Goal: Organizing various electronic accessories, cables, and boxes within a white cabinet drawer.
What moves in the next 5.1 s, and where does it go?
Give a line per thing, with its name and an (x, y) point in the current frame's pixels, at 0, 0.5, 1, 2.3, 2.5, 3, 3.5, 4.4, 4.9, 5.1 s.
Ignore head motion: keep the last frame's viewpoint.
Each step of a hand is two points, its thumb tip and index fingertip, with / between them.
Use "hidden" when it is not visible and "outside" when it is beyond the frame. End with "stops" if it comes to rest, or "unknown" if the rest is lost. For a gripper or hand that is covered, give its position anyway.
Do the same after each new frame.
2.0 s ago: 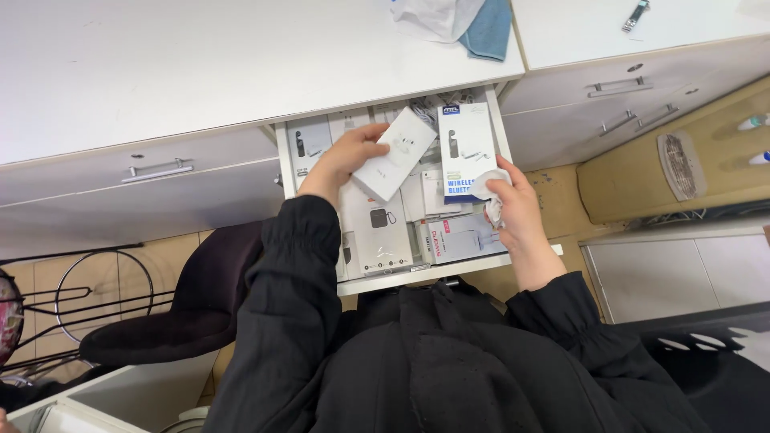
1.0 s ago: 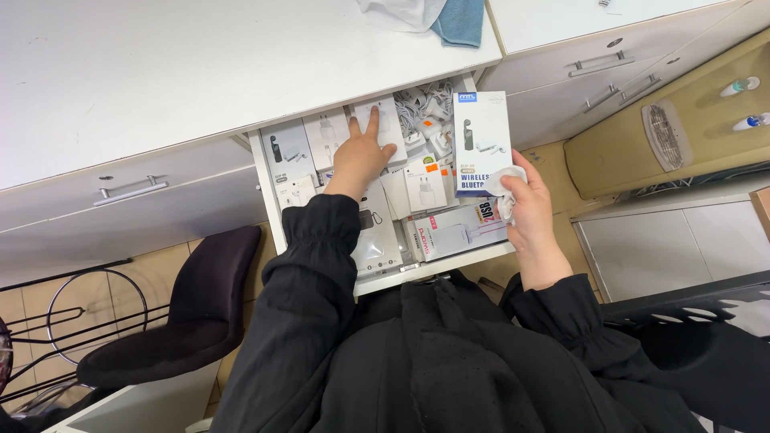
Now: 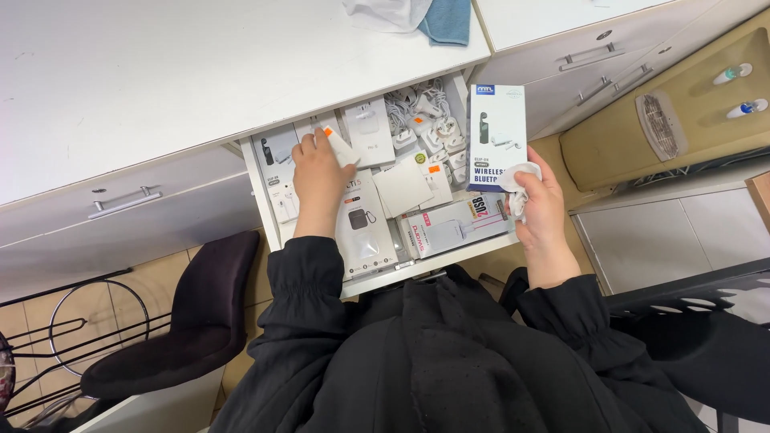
blue and white wireless Bluetooth headset box: (497, 137) (472, 141) (502, 129) (511, 117) (515, 104) (519, 97) (516, 98) (460, 96) (418, 121) (424, 106)
crumpled white wipe: (519, 185) (500, 185) (523, 179) (530, 171) (530, 165) (530, 159) (530, 160) (488, 154) (447, 174) (448, 161)
white cabinet drawer: (375, 186) (375, 186) (375, 186) (379, 181) (376, 179) (375, 165) (375, 170) (391, 161) (385, 163) (382, 162)
left hand: (354, 169)/(316, 129) (385, 177)/(385, 139) (446, 215)/(442, 181) (462, 241)/(464, 191) (459, 235)/(488, 203) (441, 183)/(461, 167) (440, 188)/(456, 169) (355, 165)/(304, 145) (382, 185)/(347, 163) (388, 184)/(366, 163)
right hand: (521, 174)/(522, 146) (499, 175)/(499, 148) (526, 167)/(528, 141) (532, 160)/(535, 133) (535, 153)/(540, 123) (537, 146)/(542, 118) (535, 147)/(541, 119) (490, 142)/(488, 110) (444, 168)/(454, 129) (448, 148)/(452, 112)

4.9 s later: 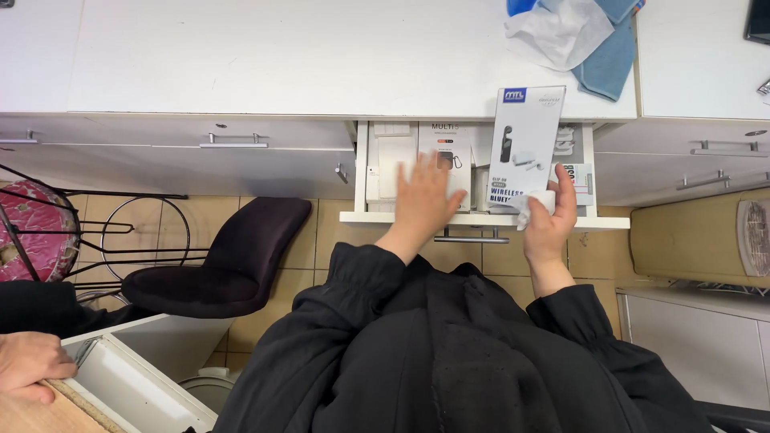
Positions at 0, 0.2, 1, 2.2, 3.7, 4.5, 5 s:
blue and white wireless Bluetooth headset box: (525, 147) (537, 135) (550, 139) (578, 169) (585, 211) (598, 227) (620, 237)
crumpled white wipe: (532, 207) (539, 195) (556, 206) (577, 236) (577, 272) (583, 292) (589, 297)
white cabinet drawer: (475, 174) (475, 173) (474, 193) (477, 201) stops
small white charger box with orange sticker: (430, 135) (430, 135) (430, 135) (430, 135) (503, 157) (502, 140) (530, 149)
small white wired earphones box: (401, 160) (401, 160) (401, 160) (419, 167) hidden hidden hidden
left hand: (463, 194)/(437, 161) (471, 195)/(457, 168) (453, 209)/(432, 171) (414, 174)/(405, 143) (500, 176)/(488, 142) (501, 158)/(481, 126) (532, 169)/(511, 135)
right hand: (532, 201)/(558, 167) (545, 183)/(562, 151) (565, 195)/(576, 163) (587, 226)/(600, 194) (588, 264)/(602, 239) (597, 283)/(607, 256) (612, 290)/(618, 263)

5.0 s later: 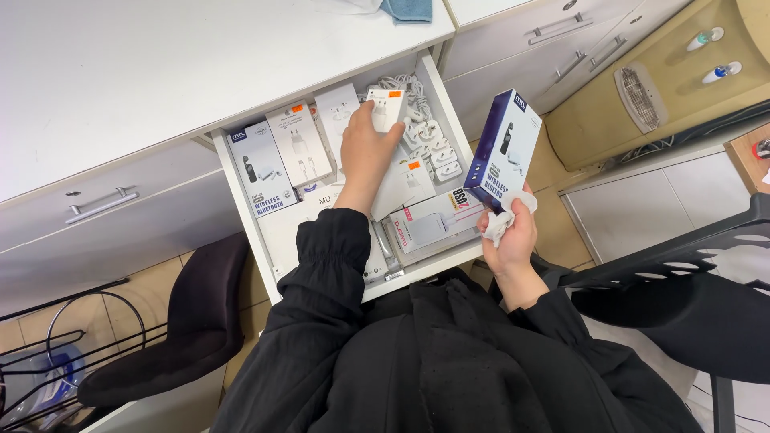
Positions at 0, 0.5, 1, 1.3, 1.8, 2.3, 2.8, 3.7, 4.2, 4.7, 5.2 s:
blue and white wireless Bluetooth headset box: (504, 150) (501, 149) (499, 151) (501, 153) (498, 154) (493, 154) (492, 155) stops
crumpled white wipe: (504, 216) (504, 217) (503, 217) (502, 220) (500, 222) (499, 223) (498, 224) stops
small white charger box with orange sticker: (385, 109) (339, 115) (296, 149) stops
white wall charger with orange sticker: hidden hidden (418, 131) (422, 133) (423, 134) (419, 123) (390, 90) (395, 98) stops
white plug adapter: hidden hidden hidden hidden hidden hidden hidden hidden (409, 121) (414, 125) (407, 86)
left hand: (400, 125)/(368, 102) (354, 133)/(322, 109) (443, 173)/(441, 148) (438, 187)/(442, 156) (442, 183)/(441, 155) (430, 146)/(405, 119) (380, 109)/(373, 76) (428, 158)/(425, 137) (420, 153)/(427, 136) (425, 153)/(428, 138) (403, 95)/(397, 82)

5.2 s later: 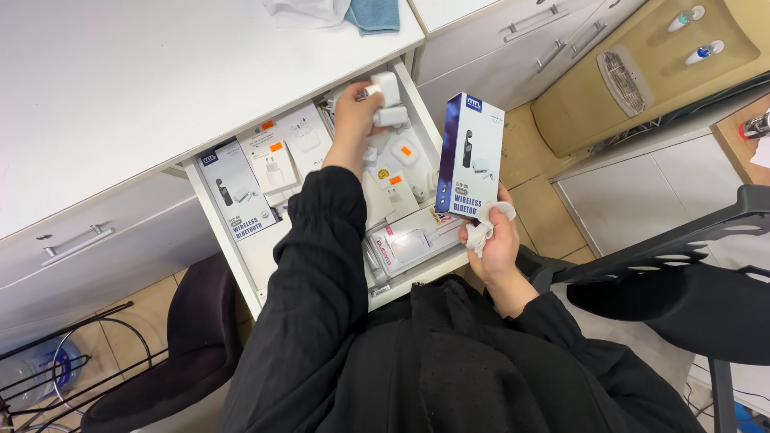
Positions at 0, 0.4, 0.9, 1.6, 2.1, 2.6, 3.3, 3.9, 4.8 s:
white wall charger with orange sticker: (353, 120) (353, 120) (353, 120) (353, 120) (353, 120) (348, 108) (359, 90) stops
white power adapter with orange sticker: (405, 152) (405, 152) (405, 152) (394, 116) (416, 151) stops
left hand: (381, 99)/(375, 85) (384, 106)/(377, 79) (399, 132)/(399, 131) (367, 109)/(369, 69) (380, 147)/(372, 125) (377, 125)/(379, 125) (390, 120)/(389, 121) (416, 159)/(415, 150) (440, 188)/(433, 180)

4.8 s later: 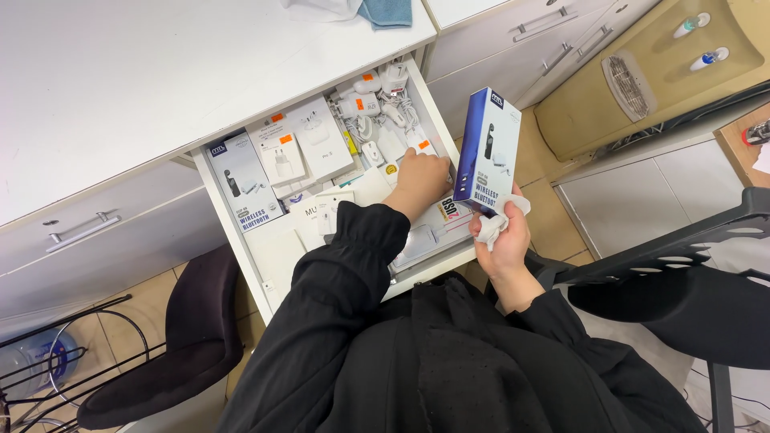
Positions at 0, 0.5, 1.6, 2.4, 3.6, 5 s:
left hand: (444, 184)/(438, 176) (428, 181)/(433, 162) (433, 147)/(429, 126) (341, 110)/(339, 91) (417, 148)/(419, 133) (389, 144)/(394, 142)

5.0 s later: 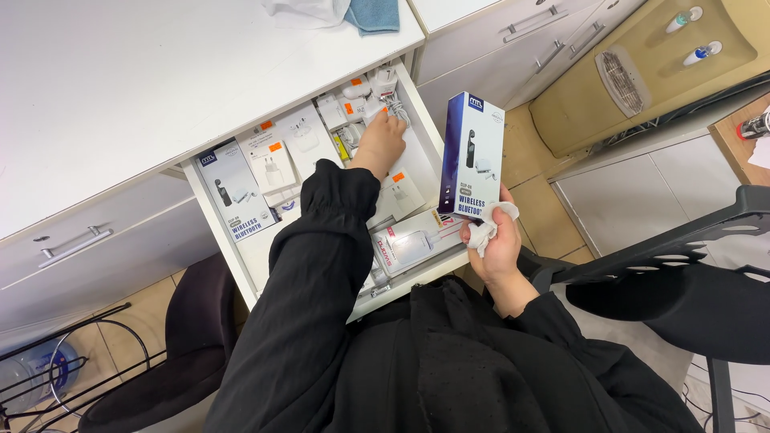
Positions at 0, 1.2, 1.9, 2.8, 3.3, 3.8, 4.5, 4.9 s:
left hand: (383, 148)/(388, 146) (382, 113)/(389, 98) (389, 118)/(392, 112) (389, 137)/(389, 118) (376, 123)/(376, 101) (375, 138)/(377, 109) (380, 135)/(385, 109) (416, 140)/(414, 132)

